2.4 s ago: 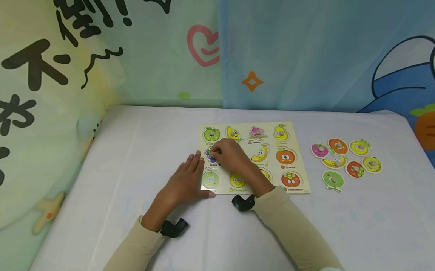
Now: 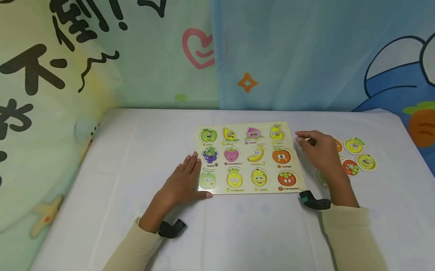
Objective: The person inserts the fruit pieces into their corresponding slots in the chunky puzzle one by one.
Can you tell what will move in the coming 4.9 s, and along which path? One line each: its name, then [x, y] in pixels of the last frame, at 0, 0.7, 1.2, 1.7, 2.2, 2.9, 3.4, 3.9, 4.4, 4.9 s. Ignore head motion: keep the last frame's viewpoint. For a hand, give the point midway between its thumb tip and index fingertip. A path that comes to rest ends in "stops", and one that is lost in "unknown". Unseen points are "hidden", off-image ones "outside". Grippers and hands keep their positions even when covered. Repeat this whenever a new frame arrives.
pink strawberry puzzle piece: hidden [313, 150] [302, 147] [289, 143] [266, 144] [232, 152] stops
right hand: [302, 135] [318, 147] [308, 144] [296, 140] [274, 142] [241, 150] [239, 152] [239, 152] [246, 149] [271, 142]

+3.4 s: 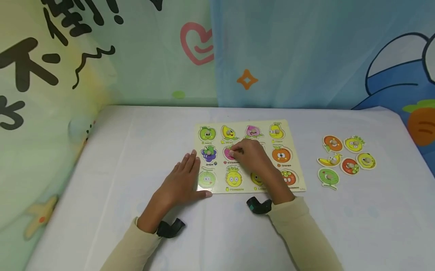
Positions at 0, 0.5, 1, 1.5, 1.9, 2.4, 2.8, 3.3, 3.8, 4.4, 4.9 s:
yellow banana puzzle piece: [330, 161] [330, 161] [330, 161] [330, 161] [330, 161] [330, 161] [330, 162] [321, 152] [299, 144] [266, 149] [258, 152]
right hand: [238, 150] [238, 150] [245, 148] [270, 141] [305, 136] [341, 155] [339, 162] [329, 154] [306, 144] [277, 147] [267, 152]

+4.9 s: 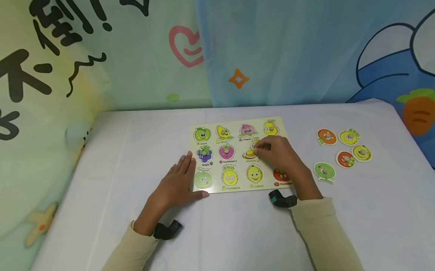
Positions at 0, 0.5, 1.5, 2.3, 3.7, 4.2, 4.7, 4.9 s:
orange fruit puzzle piece: [327, 136] [327, 136] [327, 136] [327, 136] [308, 138] [289, 141] [279, 146] [277, 149]
right hand: [262, 149] [260, 151] [298, 129] [334, 128] [314, 137] [295, 140] [285, 145] [284, 147]

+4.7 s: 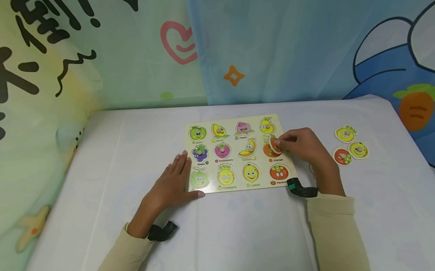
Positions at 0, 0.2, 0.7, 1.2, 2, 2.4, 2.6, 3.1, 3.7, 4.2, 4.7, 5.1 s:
green melon puzzle piece: [321, 169] [321, 169] [321, 169] [321, 169] hidden hidden hidden [322, 172] [312, 174] [285, 166] [254, 166] [221, 172]
right hand: [281, 143] [281, 146] [280, 147] [279, 147] [280, 146] [281, 146] [290, 147] [325, 169] [317, 171] [292, 162] [264, 165] [230, 169]

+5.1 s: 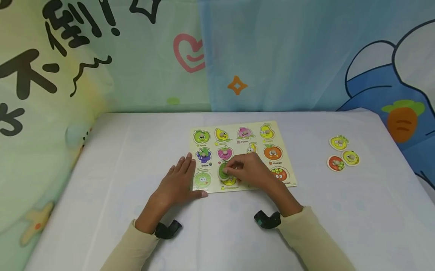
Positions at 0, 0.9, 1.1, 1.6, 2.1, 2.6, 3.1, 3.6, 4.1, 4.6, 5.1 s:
green melon puzzle piece: [225, 172] [203, 177] stops
right hand: [232, 170] [211, 175] [210, 176] [211, 177] [221, 167] [249, 153] [300, 134] [342, 132] [351, 135] [344, 140] [341, 140]

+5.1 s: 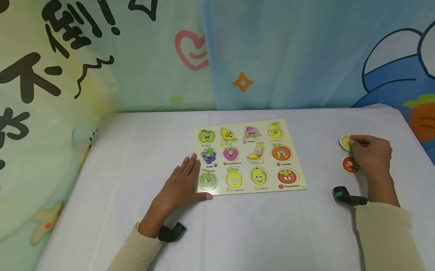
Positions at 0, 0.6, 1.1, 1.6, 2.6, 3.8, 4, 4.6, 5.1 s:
yellow pineapple puzzle piece: [348, 142] [319, 146] [298, 141] [265, 152] [232, 176] stops
right hand: [356, 139] [328, 141] [305, 138] [272, 150] [240, 172] stops

